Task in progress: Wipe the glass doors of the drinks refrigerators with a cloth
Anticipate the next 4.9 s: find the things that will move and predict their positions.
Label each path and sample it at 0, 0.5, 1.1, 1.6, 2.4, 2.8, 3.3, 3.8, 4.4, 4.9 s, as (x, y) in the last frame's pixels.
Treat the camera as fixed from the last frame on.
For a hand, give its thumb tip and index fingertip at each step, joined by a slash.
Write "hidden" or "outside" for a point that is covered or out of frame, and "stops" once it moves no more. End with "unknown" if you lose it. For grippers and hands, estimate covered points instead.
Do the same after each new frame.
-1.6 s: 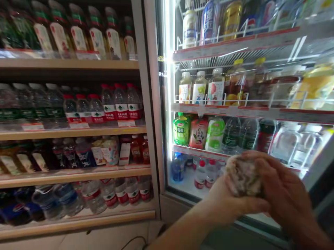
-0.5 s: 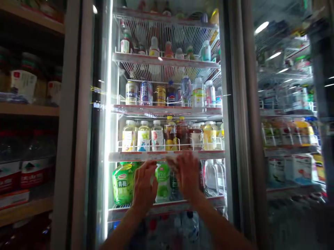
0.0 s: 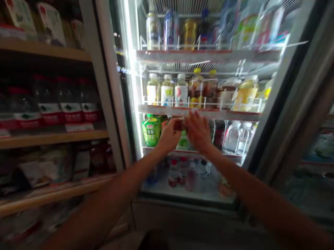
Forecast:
beige patterned cloth: (183, 124) (177, 143) (175, 155) (199, 164) (206, 124) (213, 121) (208, 108) (133, 79) (208, 88) (214, 103)
left hand: (180, 137)/(184, 127) (175, 135)/(173, 133) (164, 143)/(159, 145) (186, 158)/(187, 155) (175, 131)/(177, 118) (174, 132)/(177, 118) (206, 124)/(210, 106) (157, 87)/(147, 72) (200, 98)/(204, 83) (207, 108)/(215, 94)
right hand: (194, 127)/(190, 116) (175, 147)/(175, 141) (190, 149)/(189, 152) (199, 154)/(196, 156) (207, 131)/(204, 118) (212, 129)/(209, 115) (200, 130)/(194, 118) (229, 121)/(237, 106) stops

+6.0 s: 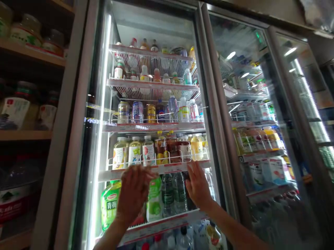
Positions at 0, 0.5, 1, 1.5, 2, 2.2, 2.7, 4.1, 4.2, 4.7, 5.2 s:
beige patterned cloth: (140, 176) (172, 172) (170, 167) (210, 143) (194, 140) (181, 153) (207, 154) (206, 162) (211, 200) (176, 211) (140, 170)
left hand: (138, 183)/(137, 169) (169, 174)/(173, 162) (174, 182)/(177, 168) (143, 185)/(141, 168) (144, 185)/(140, 169) (143, 185)/(140, 168) (146, 204)/(145, 186) (168, 231)/(166, 210) (170, 234)/(169, 213) (144, 234)/(146, 213) outside/(91, 232)
right hand: (190, 178)/(187, 164) (193, 184)/(188, 170) (177, 188)/(172, 173) (192, 150)/(193, 139) (188, 153)/(188, 140) (179, 166)/(173, 155) (199, 173)/(197, 161) (201, 178)/(197, 167) (206, 204)/(198, 192) (176, 223)/(163, 215) (136, 206)/(129, 190)

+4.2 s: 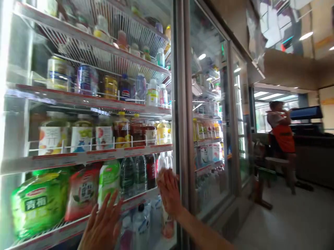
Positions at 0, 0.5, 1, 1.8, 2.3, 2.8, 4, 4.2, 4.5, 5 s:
beige patterned cloth: (166, 179) (129, 195) (83, 156) (82, 187) (120, 208) (157, 156) (152, 129) (160, 128) (137, 136) (164, 113)
left hand: (119, 219)/(120, 198) (82, 229)/(88, 205) outside outside (73, 234)/(83, 207) (110, 210)/(114, 190) (97, 161)/(94, 145) (96, 159)/(94, 142) (94, 161)/(91, 144) (78, 148)/(72, 128)
right hand: (161, 183)/(156, 174) (128, 207)/(113, 202) (72, 200)/(60, 182) (87, 215)/(64, 204) (124, 214)/(104, 211) (153, 179)/(148, 168) (147, 140)/(145, 128) (150, 139)/(148, 127) (136, 147)/(129, 137) (151, 121)/(149, 110)

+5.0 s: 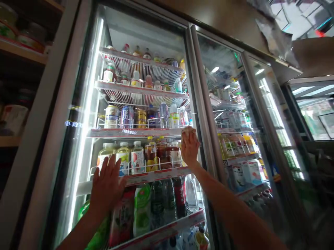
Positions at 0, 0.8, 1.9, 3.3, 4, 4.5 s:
beige patterned cloth: (189, 135) (162, 153) (139, 140) (101, 176) (118, 168) (147, 175)
left hand: (125, 174)/(122, 157) (161, 163)/(161, 151) (149, 158)/(150, 145) (120, 204)/(125, 187) (133, 192)/(136, 177) (146, 188)/(151, 175)
right hand: (177, 144)/(175, 134) (169, 170)/(164, 161) (185, 169)/(184, 157) (184, 189)/(178, 177) (187, 192)/(180, 180) (190, 198)/(182, 186)

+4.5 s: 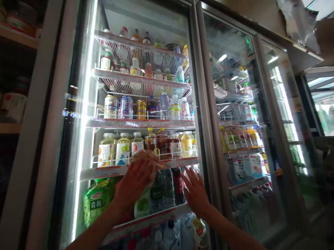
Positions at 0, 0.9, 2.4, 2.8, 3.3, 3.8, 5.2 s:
beige patterned cloth: (146, 164) (113, 180) (156, 174) (143, 168) (165, 160) (200, 168) (111, 235)
left hand: (145, 176)/(150, 164) (113, 199)/(121, 186) (152, 180)/(157, 168) (130, 186)/(127, 169) (130, 185)/(126, 169) (128, 199)/(127, 182) outside
right hand: (188, 187)/(181, 175) (180, 195)/(173, 183) (176, 201)/(169, 188) (142, 184)/(139, 170) (166, 171)/(164, 159) (184, 181)/(185, 169) (113, 249)/(93, 239)

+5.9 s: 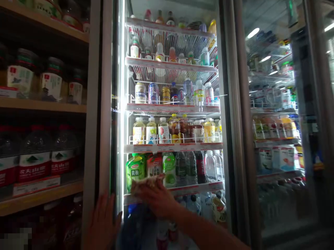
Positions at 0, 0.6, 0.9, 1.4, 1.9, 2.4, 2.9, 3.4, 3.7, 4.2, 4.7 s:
beige patterned cloth: (146, 185) (196, 179) (218, 164) (220, 174) (194, 152) (167, 185) (151, 156) (128, 195) (151, 182) (184, 166) (200, 135)
left hand: (118, 212)/(112, 194) (171, 195)/(169, 179) (183, 190)/(184, 175) (183, 188)/(185, 173) (163, 187)/(163, 172) (148, 191)/(147, 175) (126, 204)/(124, 188) (114, 215)/(111, 195) (136, 201)/(132, 184) (154, 187)/(150, 172) (168, 161)/(164, 147)
right hand: (146, 201)/(133, 190) (195, 186)/(189, 174) (214, 180)/(214, 168) (217, 177)/(215, 166) (190, 175)/(185, 164) (169, 187)/(159, 177) (150, 183)/(139, 172) (134, 203)/(118, 198) (157, 196)/(144, 187) (182, 184)/(175, 174) (194, 152)/(191, 141)

